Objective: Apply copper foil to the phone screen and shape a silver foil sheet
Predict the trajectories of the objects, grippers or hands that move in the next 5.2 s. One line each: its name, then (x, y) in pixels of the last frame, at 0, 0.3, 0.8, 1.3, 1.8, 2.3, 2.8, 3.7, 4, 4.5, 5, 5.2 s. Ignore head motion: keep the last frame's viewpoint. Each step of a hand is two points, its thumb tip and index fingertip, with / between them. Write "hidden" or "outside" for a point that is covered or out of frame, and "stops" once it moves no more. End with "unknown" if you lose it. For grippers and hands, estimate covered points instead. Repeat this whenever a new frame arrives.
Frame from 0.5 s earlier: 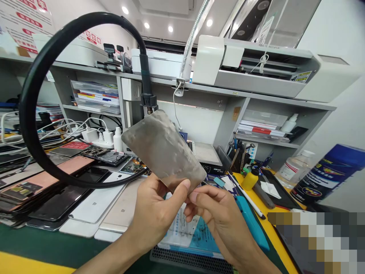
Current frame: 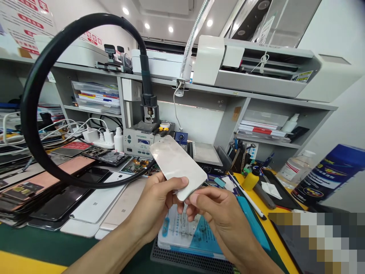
flexible phone screen panel, silver foil face and copper back: (178, 167) (178, 168) (164, 156) (176, 166) (179, 170) (173, 165) (183, 160) (174, 159) (179, 165) (179, 167) (197, 212) (192, 227)
left hand: (190, 178)/(189, 189) (188, 177)/(185, 190) (192, 181)/(184, 192) (189, 179)/(186, 190) (187, 179)/(184, 192) (185, 177)/(179, 180) (194, 178)/(190, 196) (187, 177)/(186, 187) (188, 177)/(190, 189) (186, 175)/(183, 190) (177, 170)/(173, 187) (194, 187)/(190, 196)
right hand: (188, 195)/(187, 201) (188, 194)/(182, 201) (187, 196)/(185, 205) (185, 198)/(182, 204) (184, 197)/(179, 204) (198, 191)/(201, 183) (207, 176)/(205, 179) (194, 194)/(196, 197) (200, 193)/(196, 204) (208, 188)/(197, 182) (222, 182)/(220, 185) (204, 194)/(203, 193)

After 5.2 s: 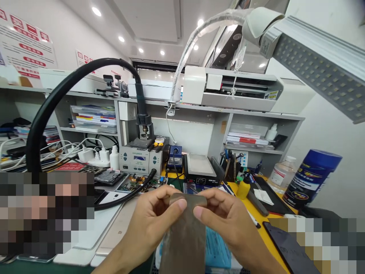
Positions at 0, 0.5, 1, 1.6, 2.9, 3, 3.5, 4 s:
flexible phone screen panel, silver foil face and copper back: (185, 238) (184, 239) (177, 242) (179, 255) (177, 249) (177, 249) (179, 246) (179, 244)
left hand: (184, 200)/(183, 209) (188, 205)/(183, 223) (187, 208)/(179, 220) (192, 222)/(183, 239) (187, 209)/(177, 228) (187, 209)/(177, 228) (186, 207)/(179, 223) (185, 206)/(178, 224)
right hand: (194, 206)/(193, 205) (192, 213)/(185, 206) (199, 217)/(190, 207) (194, 208)/(200, 227) (193, 202)/(198, 220) (193, 203)/(199, 222) (199, 203)/(189, 212) (194, 207)/(187, 217)

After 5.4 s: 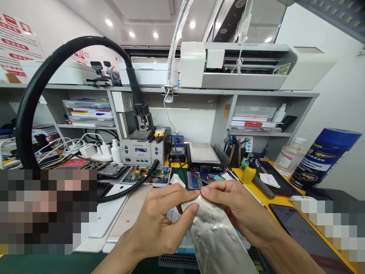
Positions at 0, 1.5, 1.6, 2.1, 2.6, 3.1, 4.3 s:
flexible phone screen panel, silver foil face and copper back: (217, 240) (218, 240) (220, 240) (210, 232) (195, 249) (181, 245) (188, 239)
left hand: (194, 208)/(205, 197) (191, 189)/(186, 203) (192, 191)/(188, 202) (192, 189)/(189, 201) (195, 202)/(191, 212) (192, 190)/(189, 204) (191, 190)/(186, 202)
right hand: (199, 190)/(202, 201) (201, 187)/(200, 194) (201, 186)/(199, 192) (200, 187)/(198, 193) (196, 195)/(210, 216) (195, 193)/(202, 206) (201, 189)/(204, 207)

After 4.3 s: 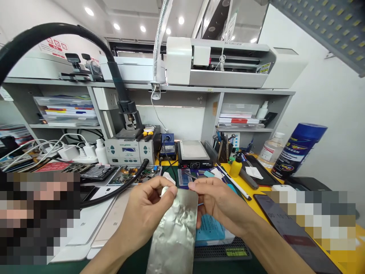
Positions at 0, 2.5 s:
flexible phone screen panel, silver foil face and copper back: (175, 234) (192, 219)
left hand: (178, 186)/(174, 199) (188, 229)/(196, 208)
right hand: (188, 185)/(191, 202) (257, 212)/(256, 230)

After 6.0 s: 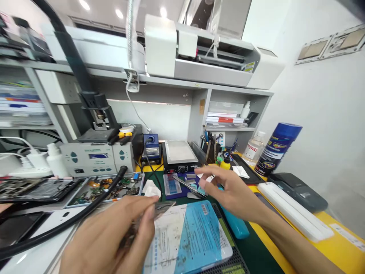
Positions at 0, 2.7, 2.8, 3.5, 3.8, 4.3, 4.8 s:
flexible phone screen panel, silver foil face and copper back: (145, 221) (169, 263) (174, 263) (179, 269) (174, 266) (180, 263) (181, 262)
right hand: (201, 183)/(195, 174) (182, 224)/(184, 238) (186, 221)/(189, 236) (186, 225)/(193, 240) (181, 231)/(180, 236) (178, 235)/(188, 242) (178, 225)/(199, 230)

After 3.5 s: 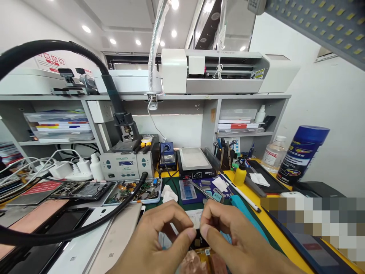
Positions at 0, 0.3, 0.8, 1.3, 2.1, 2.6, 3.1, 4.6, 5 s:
flexible phone screen panel, silver foil face and copper back: (197, 261) (192, 258) (197, 256) (198, 252) (184, 236) (175, 218) (177, 182) (177, 185) (179, 185)
right hand: (202, 225)/(209, 238) (197, 229)/(196, 235) (195, 232)/(204, 240) (195, 220)/(213, 229) (205, 202)/(217, 221) (199, 222)/(199, 241) (205, 202)/(204, 222) (199, 214)/(194, 239) (204, 206)/(207, 222)

